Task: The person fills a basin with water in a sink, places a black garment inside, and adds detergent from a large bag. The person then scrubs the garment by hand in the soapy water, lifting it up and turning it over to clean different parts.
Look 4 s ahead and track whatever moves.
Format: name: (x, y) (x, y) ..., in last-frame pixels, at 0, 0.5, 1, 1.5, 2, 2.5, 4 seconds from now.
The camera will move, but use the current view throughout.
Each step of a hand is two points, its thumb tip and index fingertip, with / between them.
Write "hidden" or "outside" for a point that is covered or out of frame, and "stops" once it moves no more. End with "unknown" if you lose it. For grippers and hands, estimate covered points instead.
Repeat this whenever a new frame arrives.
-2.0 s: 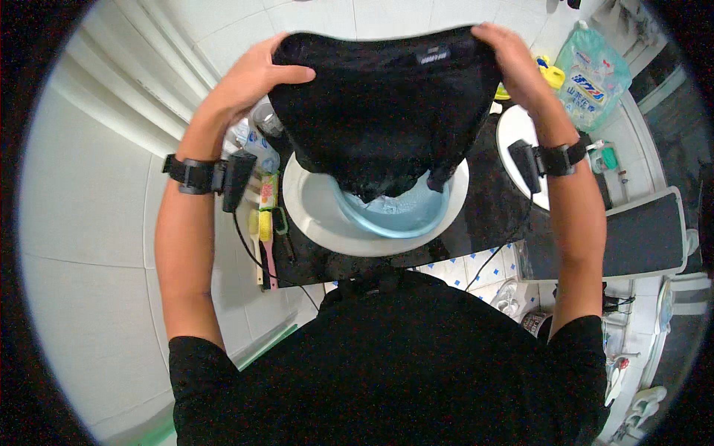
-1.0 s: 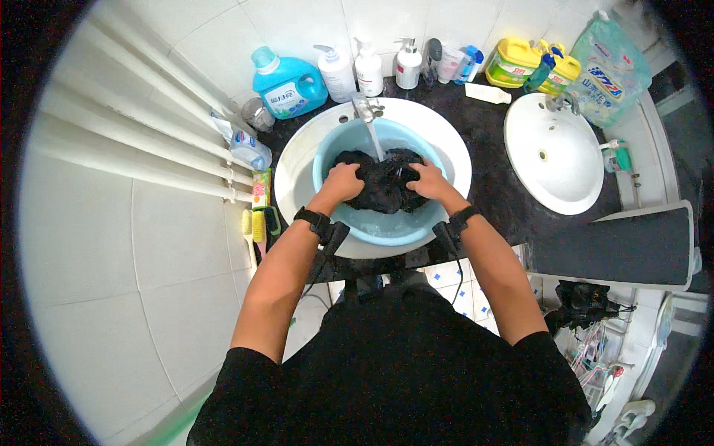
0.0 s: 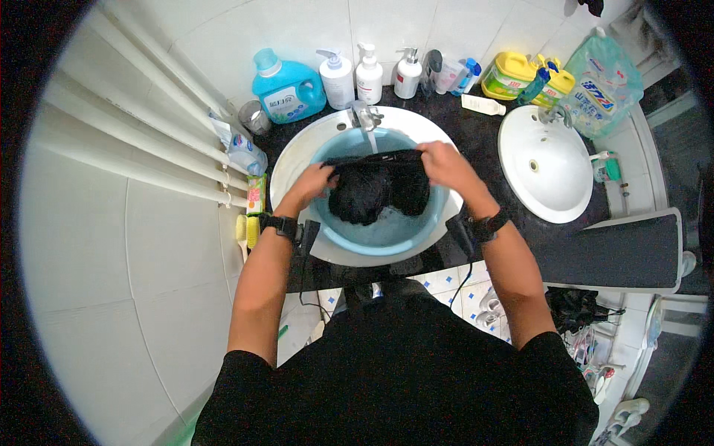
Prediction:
black garment: (377, 184) (387, 189) (379, 200) (380, 152) (392, 135) (374, 197) (383, 202)
left hand: (332, 167)/(336, 172) (335, 163)/(343, 163) (359, 152)/(379, 168) (350, 181)/(343, 159) (388, 185)/(383, 162) (354, 214)/(354, 179) (378, 193)/(371, 187)
right hand: (425, 153)/(415, 149) (436, 152)/(428, 150) (365, 181)/(371, 167) (411, 103)/(397, 84) (446, 71)/(431, 48) (390, 207)/(387, 166) (370, 201)/(378, 168)

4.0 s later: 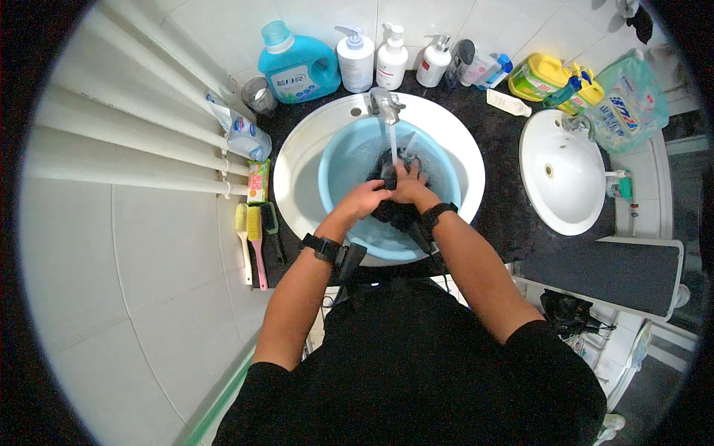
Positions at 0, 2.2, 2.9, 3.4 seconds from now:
black garment: (395, 201) (401, 216) stops
left hand: (389, 190)/(382, 180) (354, 135)/(367, 123) (346, 143)/(373, 132) (345, 141)/(370, 131)
right hand: (379, 194)/(389, 159) (379, 157)/(378, 142) (387, 172)/(383, 159) (393, 156)/(386, 154)

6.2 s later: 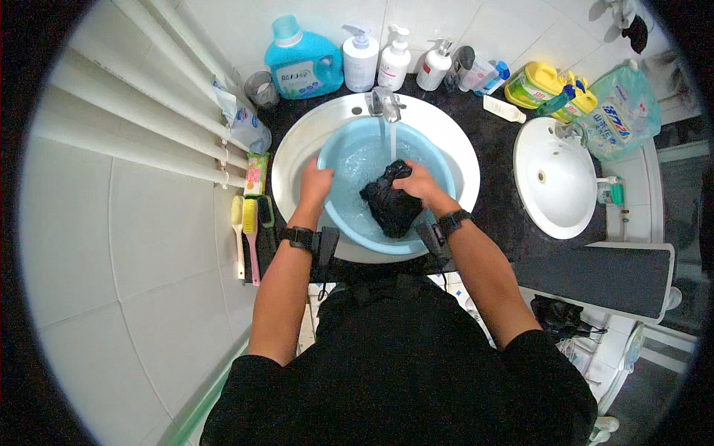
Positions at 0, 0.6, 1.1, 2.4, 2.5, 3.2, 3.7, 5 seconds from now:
black garment: (392, 201) (372, 203) (352, 201) (380, 207) stops
light blue plastic basin: (386, 185) (387, 186) (360, 185) (382, 187) (395, 185) stops
left hand: (331, 171)/(327, 156) (334, 172)/(335, 151) (323, 188)/(314, 154) (322, 200)/(317, 170) (335, 200)/(332, 172) (338, 197)/(332, 172) stops
right hand: (392, 184)/(401, 163) (368, 216)/(373, 181) (352, 217)/(358, 184) (385, 215)/(374, 192) (438, 200)/(448, 173) (447, 206)/(455, 198) (447, 203)/(457, 199) (447, 200)/(455, 196)

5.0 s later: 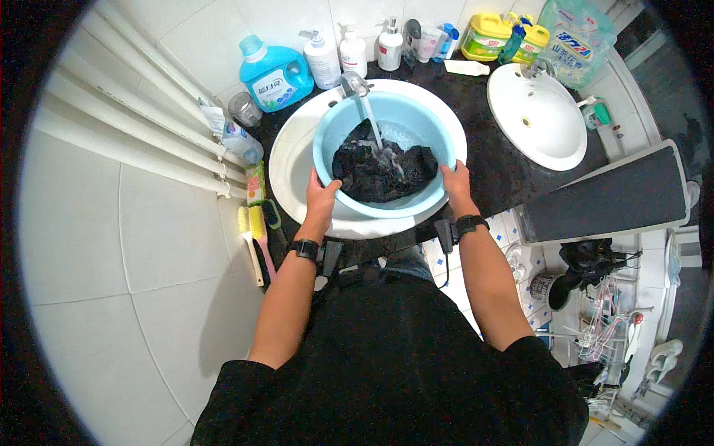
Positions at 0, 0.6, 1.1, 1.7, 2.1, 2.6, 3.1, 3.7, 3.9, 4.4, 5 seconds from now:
black garment: (379, 167) (379, 167) (379, 167) (379, 167) (349, 172) (371, 140) (363, 162) (365, 169) (368, 176) (374, 171) (374, 171)
light blue plastic basin: (384, 155) (366, 162) stops
left hand: (339, 179)/(328, 163) (318, 184)/(308, 167) (316, 182)/(302, 164) (314, 182)/(301, 164) (317, 182)/(302, 165) (321, 180)/(305, 164) (323, 182)/(305, 167) (328, 179)/(308, 165) (329, 177)/(310, 164) (326, 177)/(308, 166) (312, 183)/(296, 170)
right hand: (441, 164)/(448, 160) (424, 171)/(433, 166) (424, 173)/(433, 170) (409, 173)/(416, 155) (370, 192)/(382, 176) (388, 125)/(392, 118) (368, 178)/(366, 156) (367, 178)/(371, 161) (373, 190)/(373, 172) (406, 196)/(402, 168) (417, 190)/(428, 162)

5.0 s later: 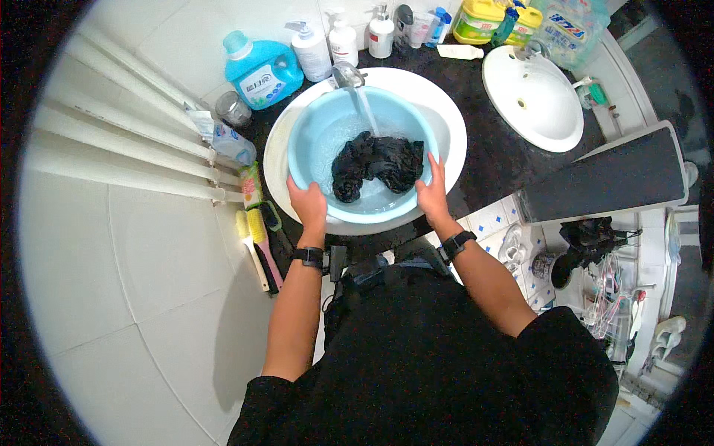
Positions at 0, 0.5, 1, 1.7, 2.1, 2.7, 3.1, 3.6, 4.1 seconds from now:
light blue plastic basin: (364, 155) (359, 155) (357, 149) (354, 150) (357, 150) (492, 157) (531, 164) (529, 156) (543, 95)
left hand: (310, 181)/(292, 168) (311, 180)/(295, 172) (311, 186)/(299, 182) (311, 189)/(303, 184) (315, 185)/(308, 174) (418, 165)/(413, 141) (450, 168)/(443, 145) (440, 158)/(428, 145) (482, 80)/(477, 75)
right hand: (419, 179)/(428, 150) (407, 108)/(406, 98) (389, 49)/(364, 58) (388, 36)/(363, 47) (418, 131)/(419, 118) (524, 161)/(523, 146) (537, 167)/(536, 153) (540, 151)/(539, 142) (595, 77)/(591, 76)

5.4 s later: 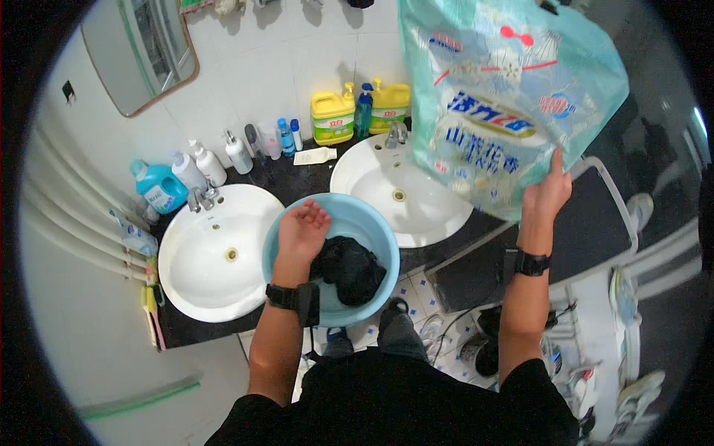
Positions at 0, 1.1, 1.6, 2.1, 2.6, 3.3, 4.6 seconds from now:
large teal detergent bag: (504, 103) (517, 265) (499, 270) (521, 269) (506, 287) (498, 287) (489, 267)
white screw cap of the detergent bag: hidden (408, 233) (413, 230) (422, 207) (414, 207) (392, 222) hidden
left hand: (306, 204)/(311, 198) (419, 221)/(420, 213) (417, 196)/(398, 209) (400, 197)/(411, 191) (407, 179)/(414, 178) (393, 183)/(382, 198) (380, 252)/(383, 234)
right hand: (559, 150)/(557, 143) (571, 336)/(568, 334) (560, 348)/(559, 345) (572, 343)/(572, 339) (558, 358)/(560, 352) (553, 358)/(553, 352) (572, 352)/(569, 345)

